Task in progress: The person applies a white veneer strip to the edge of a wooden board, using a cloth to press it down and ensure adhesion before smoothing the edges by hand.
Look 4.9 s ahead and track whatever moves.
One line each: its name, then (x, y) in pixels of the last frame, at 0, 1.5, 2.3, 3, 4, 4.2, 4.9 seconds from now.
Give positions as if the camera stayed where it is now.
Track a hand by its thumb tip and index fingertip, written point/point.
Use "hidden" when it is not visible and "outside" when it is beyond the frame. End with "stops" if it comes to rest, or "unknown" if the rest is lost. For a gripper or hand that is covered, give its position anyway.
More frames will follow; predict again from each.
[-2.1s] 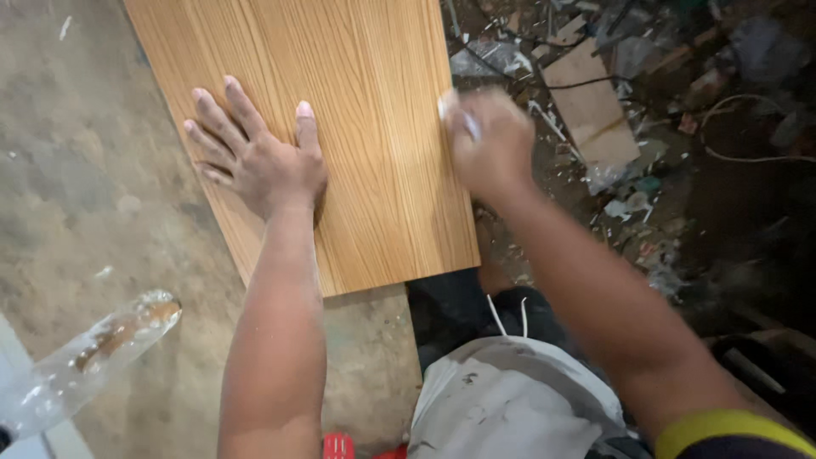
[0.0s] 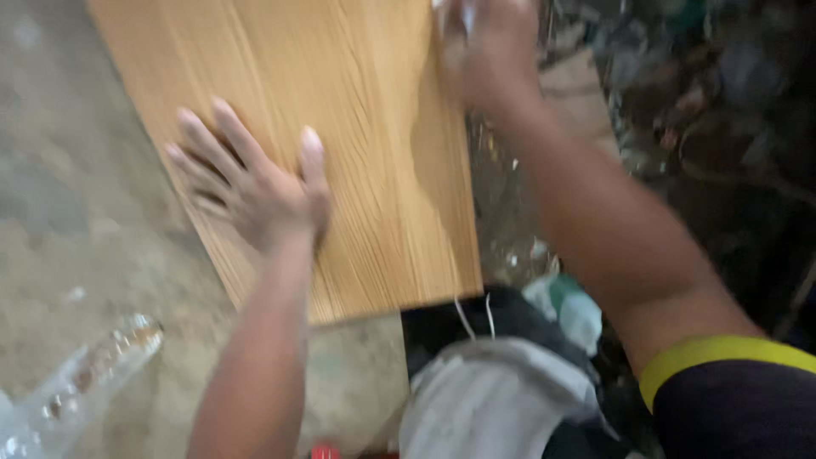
small white cloth: (454, 13) (557, 318) (493, 281) (489, 274) (488, 277) (492, 283) (484, 282)
left hand: (309, 133)/(211, 105) (499, 321)/(477, 265) outside (476, 244)/(473, 195) (467, 247)/(475, 196) (484, 274)/(474, 229) outside
right hand: (448, 2)/(461, 5) (551, 300)/(552, 290) (467, 267)/(459, 254) (461, 266)/(457, 254) (460, 264)/(455, 255) (462, 267)/(455, 257) (463, 279)/(453, 257)

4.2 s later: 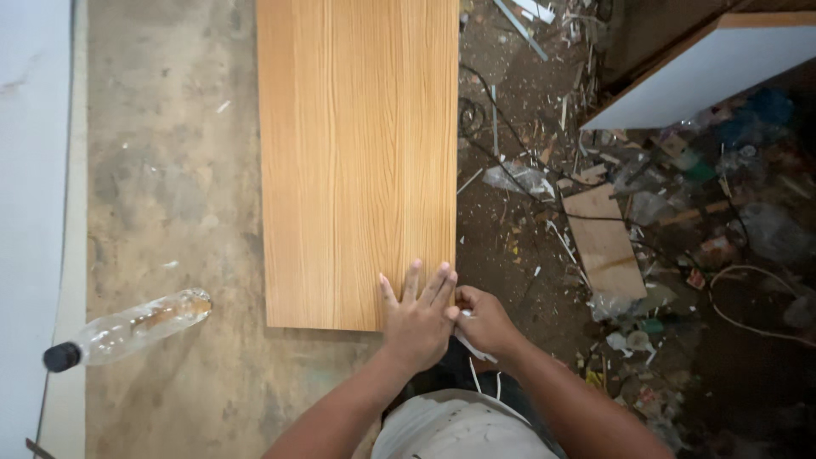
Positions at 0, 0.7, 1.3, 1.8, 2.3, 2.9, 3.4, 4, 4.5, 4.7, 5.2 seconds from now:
small white cloth: (468, 331) (463, 332) (462, 327) (459, 330) (461, 323) (451, 329) (462, 321) (442, 79) outside outside outside
left hand: (455, 310)/(454, 274) (454, 98)/(441, 62) (445, 120)/(442, 78) (443, 209)/(434, 159) outside (455, 46)/outside (460, 33)/outside outside outside outside outside
right hand: (445, 310)/(443, 305) (446, 325)/(442, 307) (444, 324)/(443, 312) (442, 328)/(440, 311) (441, 323)/(438, 301) (428, 327)/(423, 307) (451, 326)/(441, 312) (438, 74)/(440, 75) outside outside outside

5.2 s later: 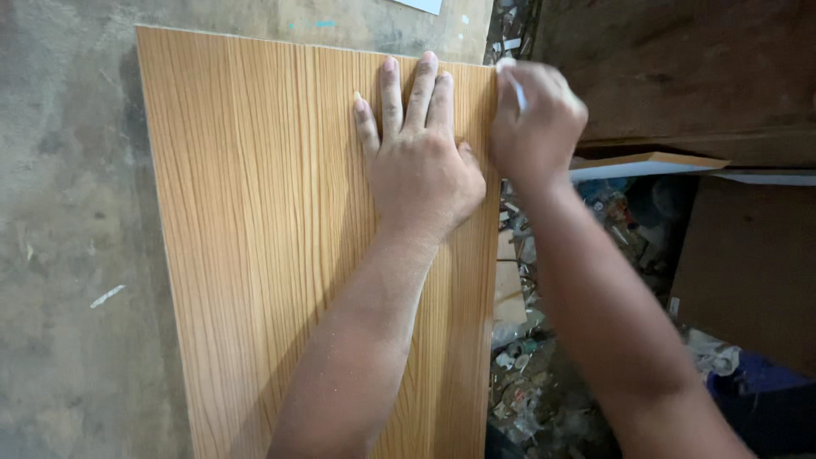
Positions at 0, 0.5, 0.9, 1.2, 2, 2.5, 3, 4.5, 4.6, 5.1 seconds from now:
wood-grain board with white back: (331, 293) (331, 293) (331, 293) (331, 293) (331, 293) (331, 293) (331, 293) (331, 293) (331, 293) (340, 269)
small white cloth: (511, 80) (508, 92) (489, 387) outside outside (494, 287) (460, 332) (384, 332) (300, 382) (458, 355)
left hand: (464, 149)/(440, 73) (457, 138)/(452, 75) (496, 136)/(468, 84) unknown
right hand: (508, 86)/(501, 92) (506, 95)/(506, 112) (485, 418)/(486, 394) outside outside (489, 313)/(481, 300) (511, 322)/(485, 320) (333, 389)/(296, 374) (281, 445)/(245, 446) (496, 417)/(467, 426)

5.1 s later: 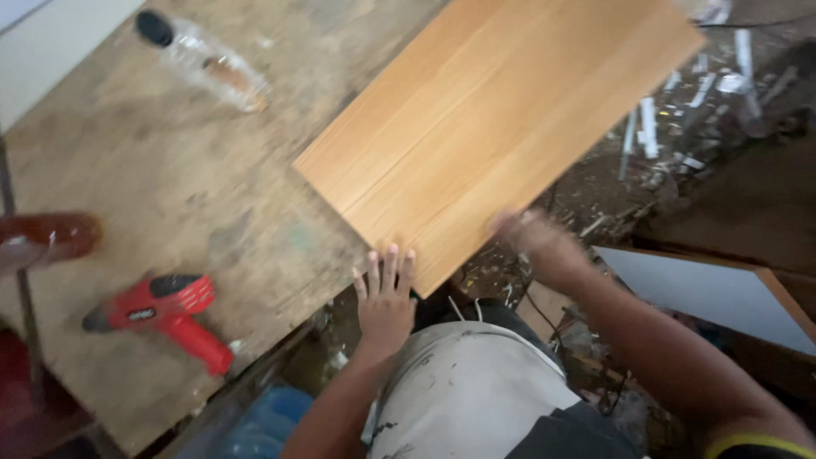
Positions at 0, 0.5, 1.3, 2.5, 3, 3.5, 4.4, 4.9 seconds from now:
wood-grain board with white back: (491, 115) (518, 111) (465, 13) hidden outside (425, 62) (458, 137) (458, 137)
small white cloth: (528, 178) (577, 264) (484, 161) outside (543, 206) (537, 335) (509, 411) (463, 386)
left hand: (411, 299)/(409, 252) (410, 279)/(426, 257) (354, 223)/(338, 178) unknown
right hand: (513, 239)/(496, 217) (588, 254)/(584, 240) (487, 143)/(474, 118) outside (542, 182)/(541, 181) (530, 320)/(532, 317) (509, 403)/(517, 390) (486, 383)/(476, 353)

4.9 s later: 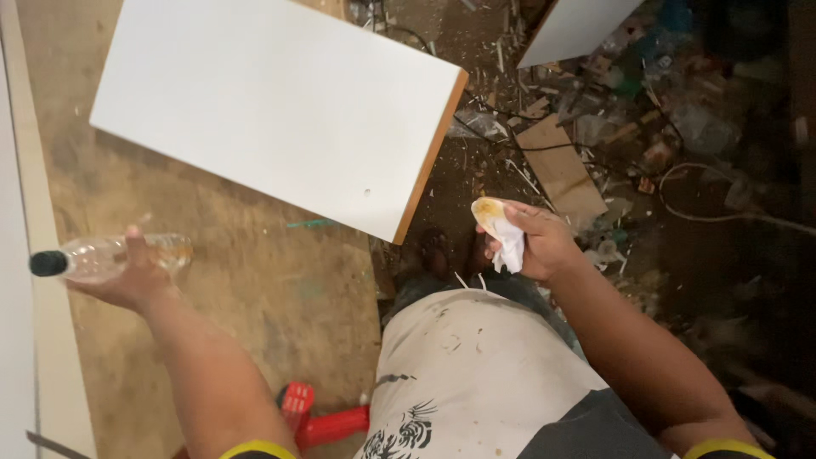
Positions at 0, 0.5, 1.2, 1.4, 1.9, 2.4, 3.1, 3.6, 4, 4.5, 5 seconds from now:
wood-grain board with white back: (281, 108) (281, 108) (281, 108) (281, 108) (281, 108) (287, 116) (288, 116) (268, 115) (259, 129) stops
small white cloth: (501, 232) (495, 260) (506, 289) (500, 288) (454, 270) (409, 246) (419, 218) (437, 179) (439, 171) (420, 135) (411, 107)
clear plastic bottle with black cap: (112, 259) (356, 255) (457, 285) (447, 291) (346, 269) (189, 297) (180, 282) stops
left hand: (128, 228)/(58, 268) (367, 267)/(342, 226) (454, 301)/(432, 259) (452, 301)/(427, 261) (376, 269)/(333, 235) (232, 282)/(202, 286) (215, 325)/(213, 393) unknown
right hand: (508, 210)/(483, 205) (503, 237)/(480, 223) (508, 267)/(503, 247) (502, 261)/(497, 243) (444, 257)/(435, 235) (399, 237)/(396, 223) (405, 192)/(434, 167) (409, 166)/(422, 143) (410, 158)/(430, 136) (417, 144)/(417, 145) (408, 106)/(408, 114)

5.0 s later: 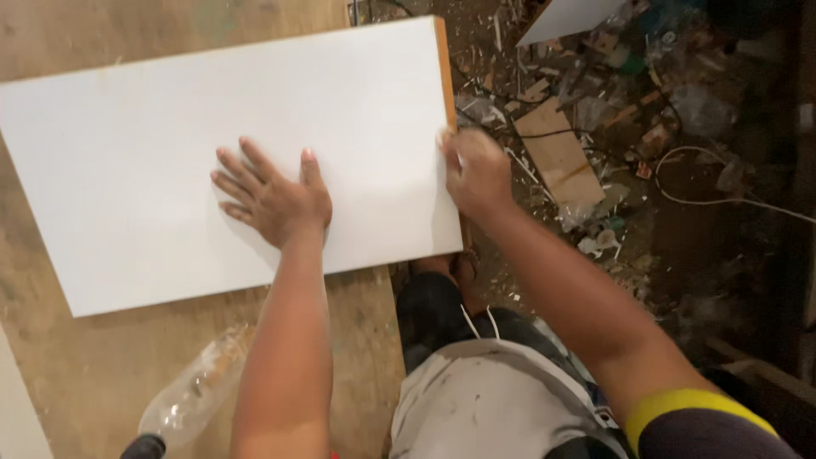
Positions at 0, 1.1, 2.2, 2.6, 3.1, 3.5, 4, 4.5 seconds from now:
small white cloth: (450, 143) hidden (476, 224) (480, 236) (479, 214) (479, 236) (479, 197) (480, 220)
right hand: (447, 143)/(445, 151) (440, 59)/(437, 49) (475, 218)/(476, 222) (475, 229)/(481, 238) (473, 204)/(477, 222) (472, 228)/(477, 236) (467, 192)/(469, 192) (473, 214)/(477, 218)

